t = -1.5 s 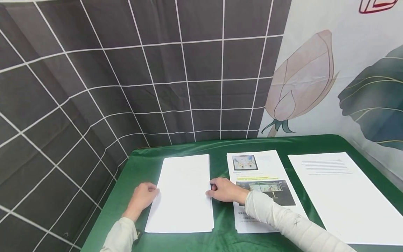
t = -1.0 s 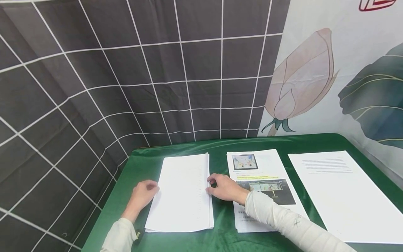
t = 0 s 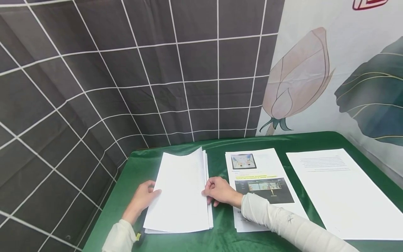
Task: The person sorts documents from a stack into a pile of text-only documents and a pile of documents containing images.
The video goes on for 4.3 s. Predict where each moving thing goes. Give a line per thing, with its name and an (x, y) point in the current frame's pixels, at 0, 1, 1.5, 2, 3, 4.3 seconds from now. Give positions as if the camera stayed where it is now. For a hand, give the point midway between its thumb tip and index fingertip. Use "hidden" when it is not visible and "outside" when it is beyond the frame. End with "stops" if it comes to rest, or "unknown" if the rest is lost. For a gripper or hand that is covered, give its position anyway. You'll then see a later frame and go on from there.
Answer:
white text-only document: (179, 190) (180, 186) (183, 181) (189, 181) (219, 167) (275, 162)
left hand: (159, 189) (158, 186) (158, 183) (163, 178) (190, 167) (243, 159)
right hand: (207, 194) (207, 187) (210, 183) (216, 180) (248, 168) (311, 163)

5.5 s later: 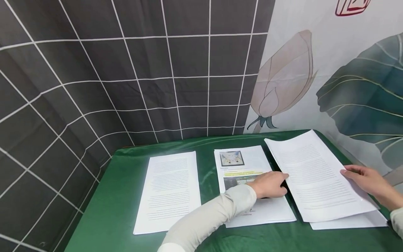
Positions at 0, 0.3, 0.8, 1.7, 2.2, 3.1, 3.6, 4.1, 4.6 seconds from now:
white text-only document: (315, 175) (320, 180) (324, 180) (323, 183) (322, 183) (325, 181) stops
left hand: (291, 184) (296, 189) (299, 189) (296, 188) (259, 162) (180, 158) (151, 174) (145, 181) (143, 183)
right hand: (350, 169) (356, 173) (363, 176) (360, 181) (355, 176) (275, 156) (242, 157) (223, 164) (208, 174)

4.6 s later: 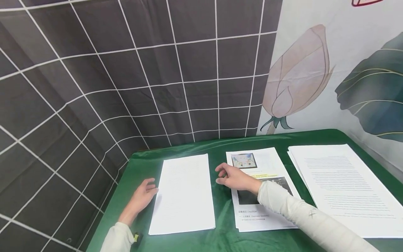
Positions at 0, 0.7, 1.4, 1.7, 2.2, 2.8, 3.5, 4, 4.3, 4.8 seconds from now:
white text-only document: (184, 192) (184, 192) (184, 191) (184, 191) (184, 191) (182, 191) (182, 190) (182, 190) (183, 186) (181, 181)
right hand: (219, 177) (213, 183) (212, 188) (211, 188) (211, 186) (208, 185) (209, 194) (208, 190) (208, 185) (208, 182)

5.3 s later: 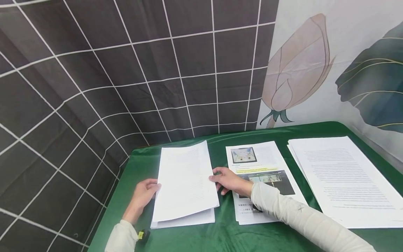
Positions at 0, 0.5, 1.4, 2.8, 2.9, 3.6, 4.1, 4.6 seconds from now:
white text-only document: (185, 180) (192, 177) (203, 169) (235, 163) (237, 163) (252, 160) (266, 162) (285, 161)
left hand: (161, 185) (166, 180) (177, 172) (207, 166) (209, 166) (223, 166) (237, 166) (253, 165)
right hand: (212, 178) (219, 173) (231, 166) (267, 161) (269, 161) (285, 159) (300, 159) (323, 159)

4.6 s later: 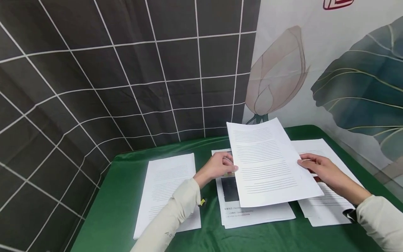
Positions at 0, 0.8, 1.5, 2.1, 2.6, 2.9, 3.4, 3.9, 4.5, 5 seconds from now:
white text-only document: (268, 162) (285, 164) (300, 164) (313, 168) (319, 171) (323, 172) (324, 176) stops
left hand: (238, 167) (254, 168) (268, 165) (285, 171) (298, 179) (304, 185) (302, 196) stops
right hand: (301, 160) (323, 163) (339, 163) (353, 164) (359, 167) (362, 168) (364, 172) stops

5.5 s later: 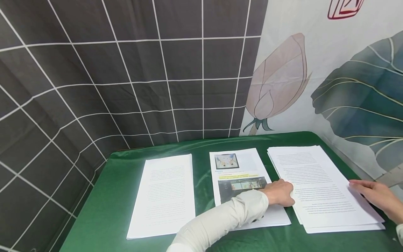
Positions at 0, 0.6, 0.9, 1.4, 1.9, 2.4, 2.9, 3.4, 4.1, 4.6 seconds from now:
left hand: (294, 202) (295, 191) (287, 184) (258, 175) (244, 176) (237, 176) (220, 174) (210, 175) (182, 180) (170, 183)
right hand: (360, 184) (355, 181) (346, 178) (309, 175) (285, 174) (262, 172) (243, 172) (229, 173) (205, 179) (196, 180)

